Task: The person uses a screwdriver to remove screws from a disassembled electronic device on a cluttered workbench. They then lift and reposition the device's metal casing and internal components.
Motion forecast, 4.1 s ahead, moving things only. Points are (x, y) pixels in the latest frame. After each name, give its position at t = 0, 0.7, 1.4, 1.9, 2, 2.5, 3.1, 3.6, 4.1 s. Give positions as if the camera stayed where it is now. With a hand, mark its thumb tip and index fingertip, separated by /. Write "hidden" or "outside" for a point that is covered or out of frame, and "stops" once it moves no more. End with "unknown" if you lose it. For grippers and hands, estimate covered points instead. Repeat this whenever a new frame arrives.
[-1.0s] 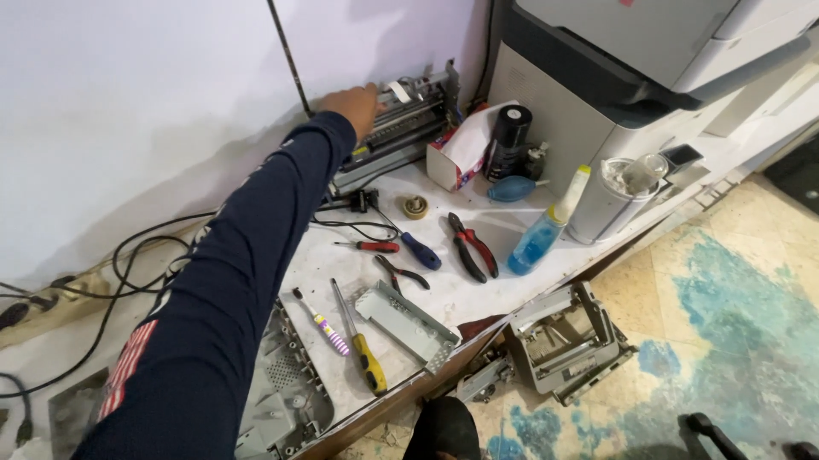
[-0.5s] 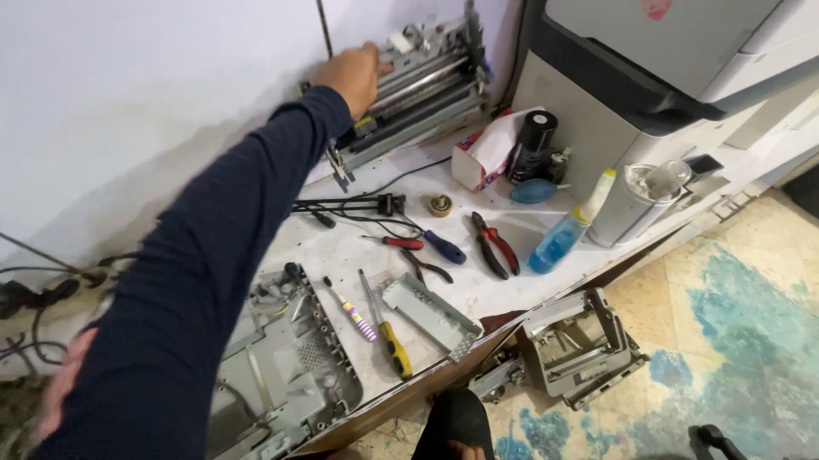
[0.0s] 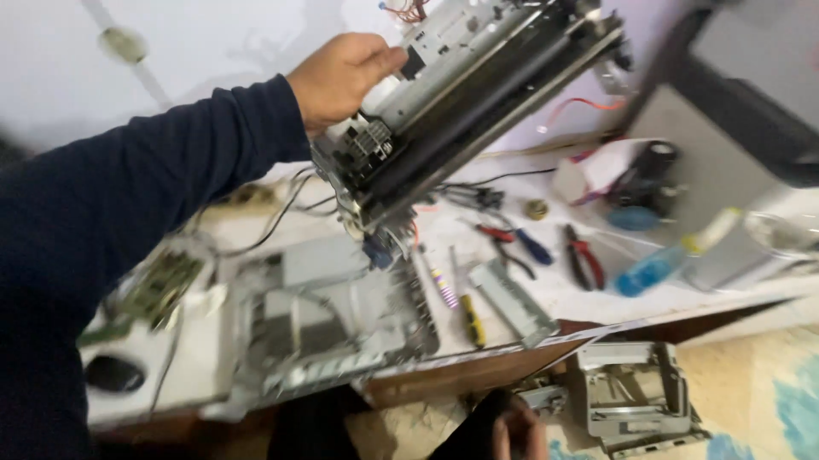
metal printer mechanism with black roller: (467, 109) (269, 227) (260, 286) (278, 269) (286, 266) (259, 204) (310, 244) (297, 297) (307, 306)
left hand: (401, 55)/(378, 83) (188, 188)/(178, 213) (214, 235)/(196, 256) (232, 219)/(212, 250) (236, 222)/(218, 252) (187, 220)/(216, 239) (292, 349)/(319, 324) outside outside/(217, 455)
right hand: (502, 435)/(515, 418) (341, 324)/(362, 275) (257, 378)/(266, 344) (285, 338)/(313, 354) (283, 332)/(314, 347) (315, 201)/(338, 219) (329, 193)/(352, 198) (305, 245)/(314, 250) (316, 261)/(315, 258)

